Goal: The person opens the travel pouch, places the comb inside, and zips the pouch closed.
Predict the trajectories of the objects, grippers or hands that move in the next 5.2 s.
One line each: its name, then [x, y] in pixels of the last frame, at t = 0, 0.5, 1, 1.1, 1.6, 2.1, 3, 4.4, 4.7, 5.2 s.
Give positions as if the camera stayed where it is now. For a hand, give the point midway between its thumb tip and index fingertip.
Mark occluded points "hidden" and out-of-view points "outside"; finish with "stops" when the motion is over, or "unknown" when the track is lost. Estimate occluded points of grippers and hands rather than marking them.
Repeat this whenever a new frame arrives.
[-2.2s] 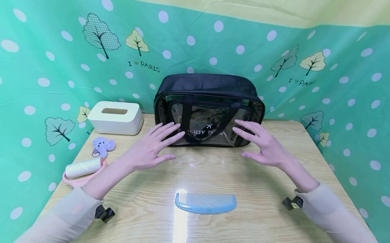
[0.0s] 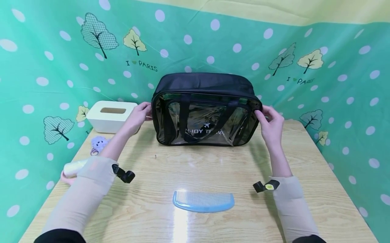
left hand: [150, 106] [151, 111] [147, 107] [147, 106] [145, 98] [148, 90] [159, 82] [198, 72] [207, 73] [226, 73]

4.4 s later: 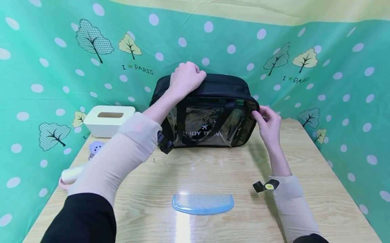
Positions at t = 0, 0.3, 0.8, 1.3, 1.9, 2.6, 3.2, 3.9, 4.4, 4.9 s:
left hand: [193, 74] [202, 75] [221, 75] [238, 77] [249, 82] [248, 88] [229, 119] [209, 165] [199, 189] [197, 203]

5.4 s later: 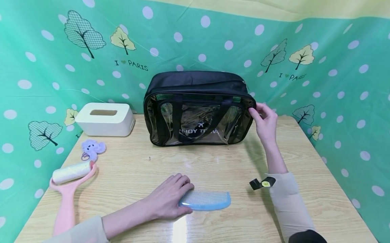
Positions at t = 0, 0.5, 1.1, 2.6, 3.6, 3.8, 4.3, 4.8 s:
light blue comb: [201, 200] [201, 199] [199, 197] [197, 177] [191, 142] [187, 132] [181, 88] [189, 79]
left hand: [191, 201] [190, 200] [190, 198] [185, 178] [176, 147] [172, 137] [164, 94] [174, 79]
right hand: [249, 106] [249, 106] [249, 106] [234, 74] [218, 86] stops

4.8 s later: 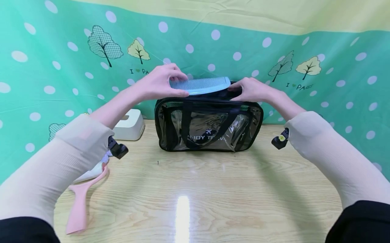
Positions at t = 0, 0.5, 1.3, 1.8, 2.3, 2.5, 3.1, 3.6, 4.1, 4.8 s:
light blue comb: [199, 86] [205, 91] [209, 96] hidden hidden hidden hidden hidden hidden hidden
left hand: [185, 86] [193, 89] [197, 95] [197, 92] [197, 89] [199, 88] [211, 82] [222, 79] [243, 83] [255, 95]
right hand: [227, 94] [227, 93] [227, 93] [227, 93] [229, 88] [240, 81] [258, 97] [256, 112] stops

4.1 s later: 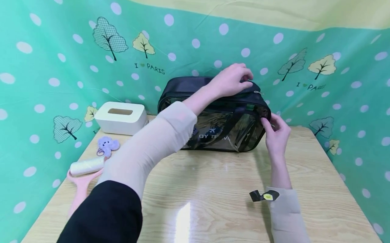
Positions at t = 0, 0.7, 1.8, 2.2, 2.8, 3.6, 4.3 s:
left hand: [251, 81] [263, 93] [250, 83] [243, 81] [240, 81] [223, 77] [216, 77]

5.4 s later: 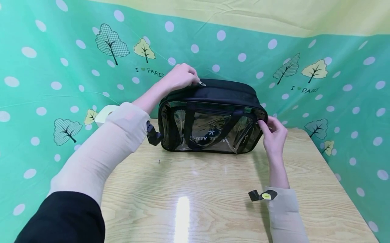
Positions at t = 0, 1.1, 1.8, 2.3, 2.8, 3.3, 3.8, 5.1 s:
left hand: [195, 81] [177, 84] [168, 87] [162, 90] [155, 94] [153, 97] [148, 104] [152, 119]

